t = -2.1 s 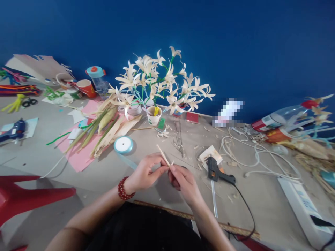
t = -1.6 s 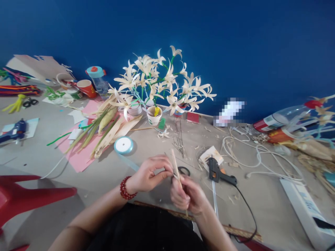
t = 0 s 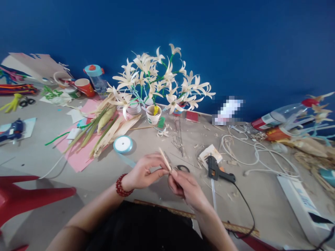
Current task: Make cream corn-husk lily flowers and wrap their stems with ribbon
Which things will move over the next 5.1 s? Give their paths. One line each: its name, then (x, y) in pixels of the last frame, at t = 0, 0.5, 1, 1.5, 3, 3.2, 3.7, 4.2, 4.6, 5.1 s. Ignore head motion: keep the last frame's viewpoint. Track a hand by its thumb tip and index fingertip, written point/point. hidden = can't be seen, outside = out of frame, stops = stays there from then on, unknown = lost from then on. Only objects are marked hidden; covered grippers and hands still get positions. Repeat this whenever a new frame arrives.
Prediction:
thin wooden stick: (169, 166) (178, 165) (188, 162) (188, 163) (168, 168) (174, 173) (170, 166) (200, 159) (192, 167) (188, 156)
small cream corn-husk petal: (170, 172) (172, 172) (173, 164) (174, 167) (173, 169) (173, 176) (175, 167) (168, 160) (173, 163) (171, 170)
left hand: (169, 172)/(169, 174) (169, 174)/(168, 178) (173, 168)/(172, 166) (173, 171)/(173, 172) (170, 173)/(170, 173) (169, 173)/(168, 175) (171, 171)/(171, 173) (164, 161)/(162, 165) (171, 165)/(169, 169) (171, 167)/(170, 176)
right hand: (172, 170)/(176, 190) (177, 172)/(176, 174) (175, 168)/(176, 171) (176, 165)/(177, 170) (171, 170)/(177, 188) (183, 176)/(191, 197) (170, 169)/(176, 184) (200, 166)/(195, 167) (192, 168)/(191, 162) (177, 170)/(173, 168)

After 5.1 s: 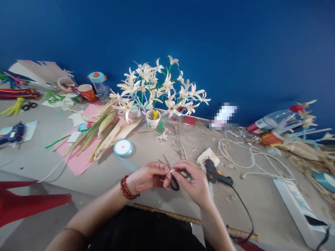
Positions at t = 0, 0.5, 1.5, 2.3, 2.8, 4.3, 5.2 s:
small cream corn-husk petal: (171, 172) (172, 166) (173, 166) (175, 166) (163, 163) (172, 167) (166, 164)
left hand: (170, 169)/(169, 177) (168, 167)/(169, 171) (167, 167)/(169, 166) (172, 167)/(173, 168) (163, 161)/(165, 165) (168, 167)/(169, 171) (164, 164)/(165, 169)
right hand: (176, 171)/(173, 170) (174, 168)/(172, 167) (178, 168)/(176, 170) (180, 168)/(178, 169) (184, 167)/(182, 168) (177, 166)/(175, 169) (187, 164)/(186, 166)

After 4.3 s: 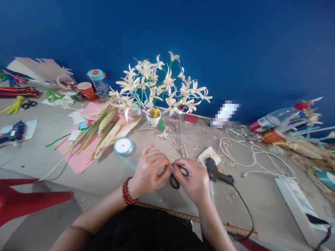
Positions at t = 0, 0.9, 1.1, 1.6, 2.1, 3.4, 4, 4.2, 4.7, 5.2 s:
small cream corn-husk petal: (172, 166) (166, 163) (170, 164) (168, 163) (167, 162) (171, 172) (172, 175) (172, 172) (171, 169) (171, 164)
left hand: (168, 166)/(169, 170) (164, 163)/(165, 168) (166, 164)/(166, 168) (165, 163)/(165, 168) (164, 163)/(165, 168) (167, 164)/(170, 171) (169, 170)/(171, 176) (171, 176)/(174, 170) (169, 169)/(171, 172) (165, 164)/(168, 163)
right hand: (177, 165)/(175, 167) (187, 163)/(186, 164) (179, 165)/(177, 162) (186, 163)/(184, 161) (187, 162)/(184, 162) (181, 172)/(175, 171) (180, 173)/(176, 174) (179, 172)/(175, 173) (175, 171)/(174, 171) (179, 168)/(178, 168)

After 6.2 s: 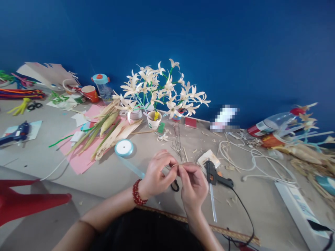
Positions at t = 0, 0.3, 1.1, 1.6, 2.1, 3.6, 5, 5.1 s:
small cream corn-husk petal: (178, 165) (165, 160) (178, 169) (175, 173) (165, 162) (168, 160) (163, 156) (158, 150)
black-handled scissors: (174, 181) (174, 181) (174, 181) (174, 181) (175, 177) (177, 181) (181, 176) (179, 176)
left hand: (177, 166)/(177, 172) (166, 159)/(166, 164) (175, 171)/(175, 175) (174, 174)/(173, 176) (165, 165)/(162, 167) (169, 165)/(166, 166) (162, 159)/(161, 161) (157, 153)/(156, 155)
right hand: (182, 168)/(181, 170) (189, 170)/(190, 171) (181, 170)/(179, 169) (179, 167)/(178, 175) (178, 178)/(179, 174) (173, 189)/(178, 188) (177, 182)/(182, 185) (175, 182)/(180, 184)

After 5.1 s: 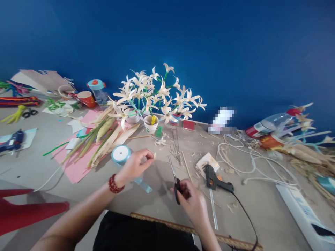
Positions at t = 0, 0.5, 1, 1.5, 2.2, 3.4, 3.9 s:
small cream corn-husk petal: (155, 155) (159, 142) stops
left hand: (154, 159)/(153, 162) (154, 145)/(153, 148) (151, 149)/(151, 151) (159, 172)/(157, 173) (161, 184)/(162, 186) (157, 182)/(165, 178) (163, 198)/(171, 190)
right hand: (173, 188)/(179, 190) (174, 192)/(174, 188) (176, 189)/(177, 185) (179, 189)/(181, 185) (165, 188)/(163, 192) (178, 191)/(175, 194) (173, 189)/(170, 193)

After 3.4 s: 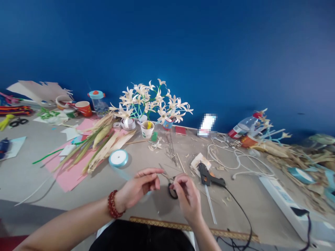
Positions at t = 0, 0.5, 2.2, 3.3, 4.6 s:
left hand: (157, 175)/(164, 173) (165, 187)/(170, 180) (92, 201)/(92, 197) (129, 180)/(133, 181) (128, 178)/(133, 180)
right hand: (177, 183)/(175, 186) (173, 180)/(169, 186) (171, 165)/(169, 166) (171, 147)/(169, 147) (154, 140)/(150, 142)

